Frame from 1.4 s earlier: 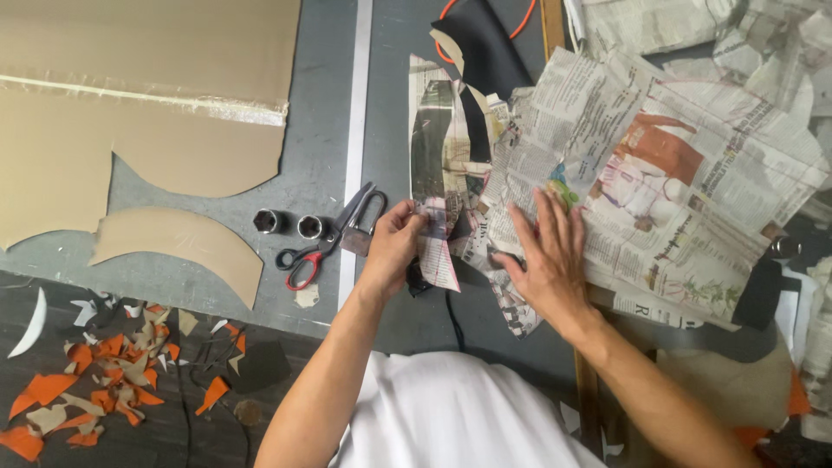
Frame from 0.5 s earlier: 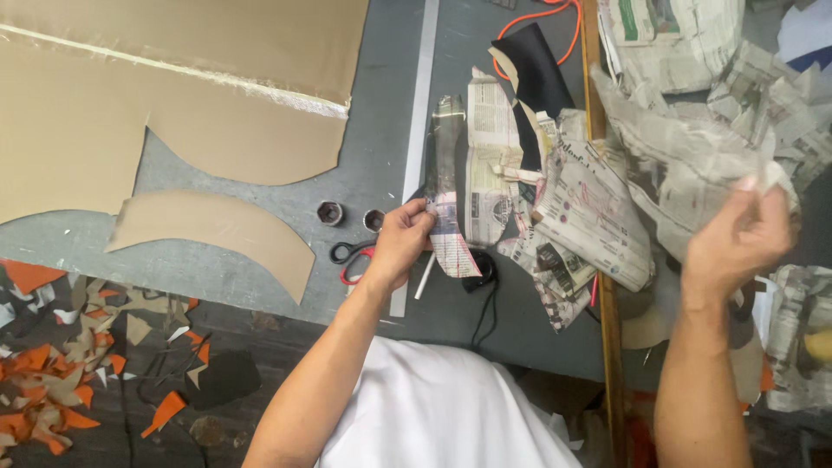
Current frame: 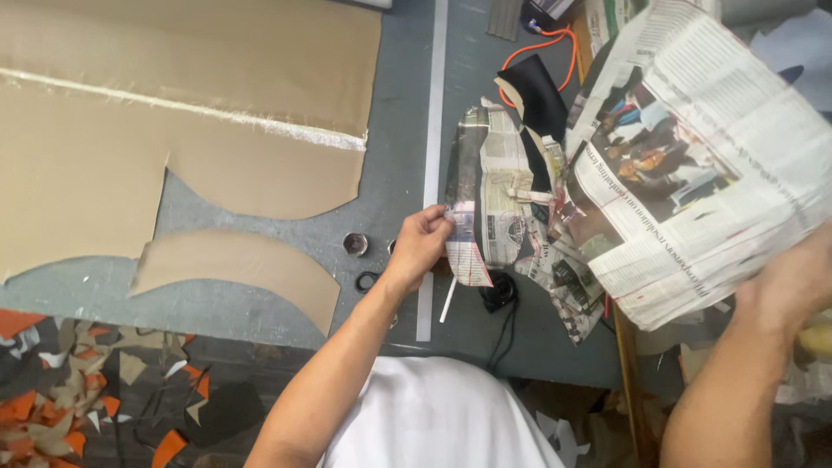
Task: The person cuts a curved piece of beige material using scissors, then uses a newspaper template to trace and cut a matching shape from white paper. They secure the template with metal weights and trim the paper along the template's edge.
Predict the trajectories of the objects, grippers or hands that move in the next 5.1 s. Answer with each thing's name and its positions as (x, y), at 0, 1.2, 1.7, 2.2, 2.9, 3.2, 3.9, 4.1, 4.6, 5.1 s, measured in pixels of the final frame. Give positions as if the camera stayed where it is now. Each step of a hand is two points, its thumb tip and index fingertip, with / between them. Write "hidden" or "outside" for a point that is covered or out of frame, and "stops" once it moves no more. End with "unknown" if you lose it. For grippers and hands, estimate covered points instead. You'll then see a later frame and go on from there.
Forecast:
curved newspaper template strip: (465, 198) (583, 144) (588, 146) (588, 148) (270, 192) (261, 216) (266, 216) (273, 218) (294, 222) (273, 186)
large newspaper sheet: (689, 169) (658, 234) (659, 229) (649, 222) (635, 224) stops
pale narrow newspaper cutout: (504, 182) (504, 182) (504, 182) (504, 182) (504, 182) (504, 182) (468, 145) (471, 155) stops
left hand: (453, 219)/(462, 210) (539, 156)/(572, 127) (554, 155)/(567, 149) (563, 166)/(572, 150) (268, 205)/(263, 178) (255, 239)/(252, 215) (262, 237)/(261, 212) (270, 237)/(269, 213) (273, 243)/(283, 214) (245, 207)/(262, 180)
right hand: (825, 221)/(803, 194) (744, 289)/(739, 279) (739, 287)/(731, 280) (736, 285)/(738, 278) (478, 261)/(474, 251) (497, 237)/(500, 219) (458, 192)/(470, 165) (508, 230)/(514, 216) (620, 298)/(629, 292) (627, 320)/(627, 312)

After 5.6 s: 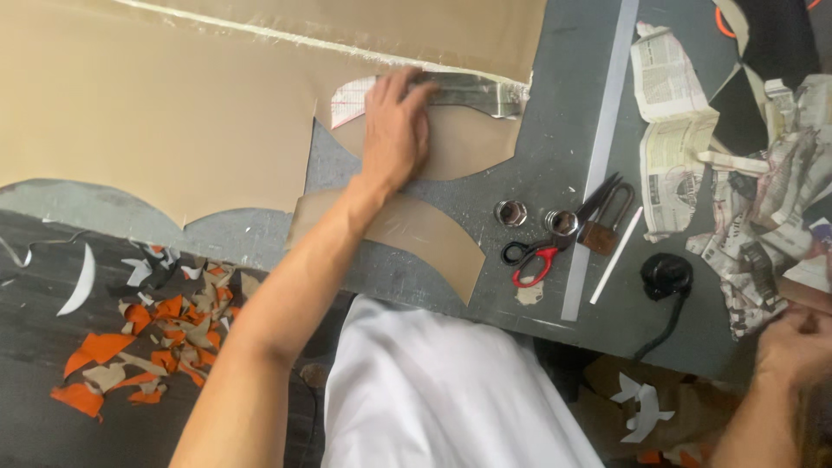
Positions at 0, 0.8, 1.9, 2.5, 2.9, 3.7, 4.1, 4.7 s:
curved newspaper template strip: (429, 90) (434, 111) (409, 118) (416, 117) (414, 116) stops
red pen: (779, 296) (788, 256) (458, 123) (460, 128) (457, 118) (506, 119) (481, 123) (411, 138)
left hand: (416, 116)/(433, 88) (450, 160)/(450, 121) (449, 165)/(444, 130) (451, 166)/(445, 134) (451, 164)/(447, 125) (449, 164)/(447, 119) (405, 155)/(397, 115) (360, 145)/(369, 115)
right hand: (798, 317)/(794, 314) outside (430, 120)/(422, 107) (434, 124)/(425, 114) (430, 112)/(422, 103) (475, 112)/(470, 100) (444, 116)/(439, 101) (384, 136)/(374, 126)

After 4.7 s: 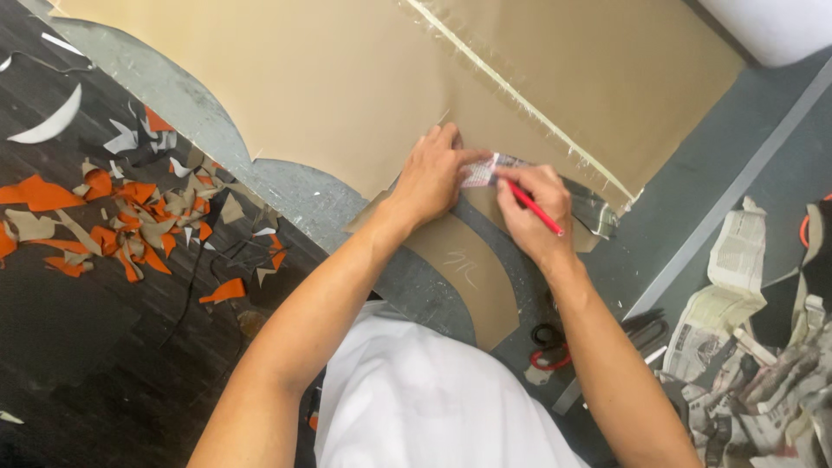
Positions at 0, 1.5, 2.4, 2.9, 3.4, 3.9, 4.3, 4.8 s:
curved newspaper template strip: (526, 175) (534, 197) (509, 174) (499, 181) (523, 170) (367, 2) outside outside
curved beige piece with white backing: (452, 257) (452, 257) (442, 262) (439, 279) (702, 270) (519, 200) (484, 173) (485, 181)
red pen: (532, 205) (673, 359) (641, 339) stops
left hand: (464, 173)/(490, 154) (445, 175)/(448, 148) (408, 253)/(417, 238) (449, 155)/(456, 106) (459, 152)/(484, 133) (332, 23)/outside (439, 186)/(467, 157) (430, 178)/(457, 144)
right hand: (500, 185)/(498, 171) (659, 344)/(655, 371) (469, 331)/(497, 300) (455, 281)/(459, 272) (732, 308)/(782, 294) (460, 205)/(466, 175) (457, 206)/(479, 176) (459, 213)/(482, 184)

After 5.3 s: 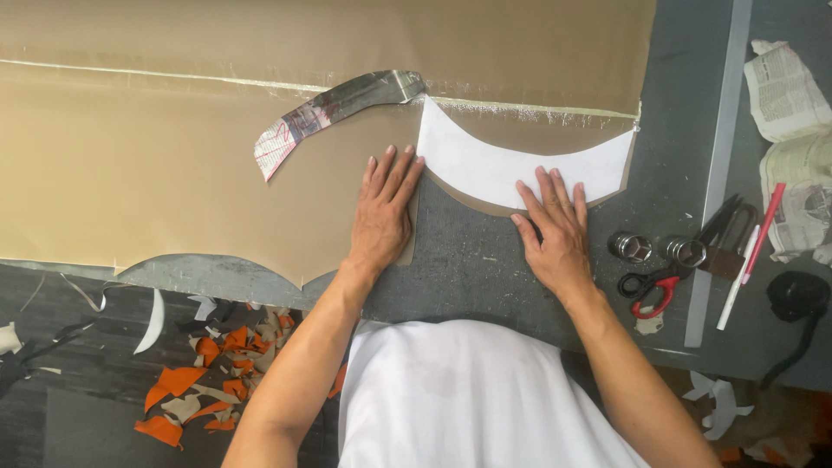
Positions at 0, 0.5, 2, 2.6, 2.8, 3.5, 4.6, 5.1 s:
curved beige piece with white backing: (520, 177) (524, 174) (533, 167) (538, 167) (537, 169) (535, 169) (530, 169) (527, 167)
left hand: (396, 197)/(418, 156) (375, 187)/(381, 150) (418, 179)/(440, 141) (417, 177)/(434, 137) stops
right hand: (514, 220)/(517, 186) (565, 206)/(574, 172) (537, 219)/(541, 178) stops

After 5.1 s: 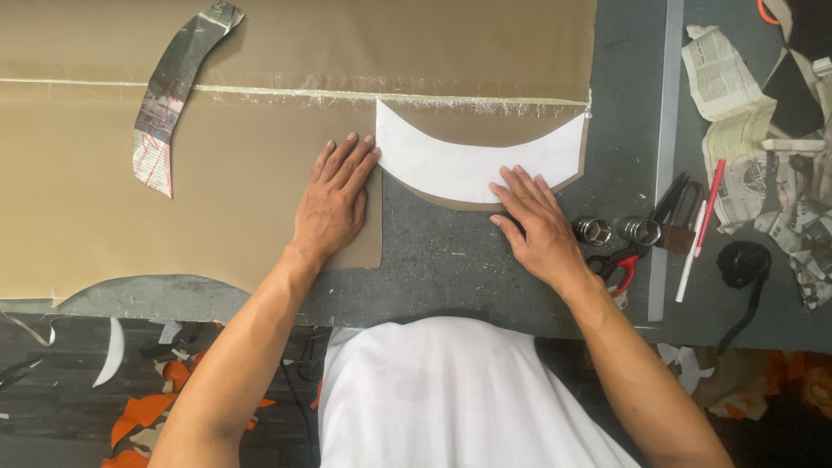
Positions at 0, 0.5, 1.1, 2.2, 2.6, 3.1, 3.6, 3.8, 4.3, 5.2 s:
left hand: (360, 186)/(376, 149) (358, 189)/(373, 150) (361, 190)/(375, 150) (361, 186)/(375, 149) (359, 186)/(373, 150) (360, 187)/(374, 150) (388, 199)/(402, 164) (426, 216)/(444, 182) (432, 219)/(449, 185) (432, 225)/(449, 190)

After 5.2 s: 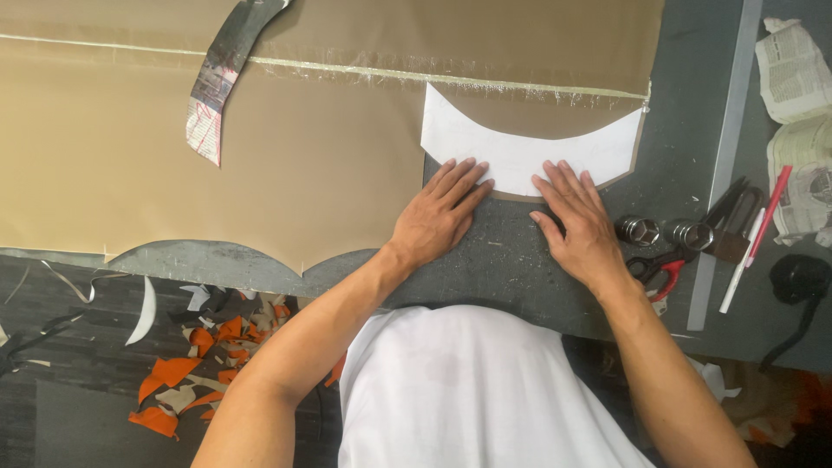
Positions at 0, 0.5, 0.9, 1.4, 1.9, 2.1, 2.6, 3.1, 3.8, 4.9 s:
curved beige piece with white backing: (526, 164) (526, 166) (528, 166) (529, 161) (523, 164) (523, 165) (511, 165) (500, 169) stops
metal socket weight: (637, 230) (637, 230) (637, 230) (637, 230) (631, 230) (631, 231) (530, 165) (513, 165) (509, 159) (442, 148)
metal socket weight: (690, 234) (690, 234) (690, 234) hidden hidden hidden (577, 169) (581, 162) (573, 161) (573, 161)
red and black scissors: (679, 256) (679, 256) (679, 256) (679, 256) (679, 256) (679, 256) (679, 256) (679, 256) (679, 256) (642, 237)
left hand: (470, 214)/(490, 179) (471, 214)/(490, 181) (471, 214)/(491, 181) (482, 214)/(500, 177) (489, 221)/(516, 185) (490, 222)/(518, 186) (489, 223)/(518, 187) (481, 226)/(508, 191) (520, 178)/(514, 134) (381, 176)/(362, 149)
right hand: (532, 219)/(534, 178) (533, 220)/(533, 181) (567, 220)/(579, 178) (626, 263)/(643, 218) (637, 253)/(628, 213) (638, 250)/(624, 216) (547, 183)/(523, 157) (557, 173)/(562, 100) (706, 277)/(711, 271) (609, 314)/(625, 267)

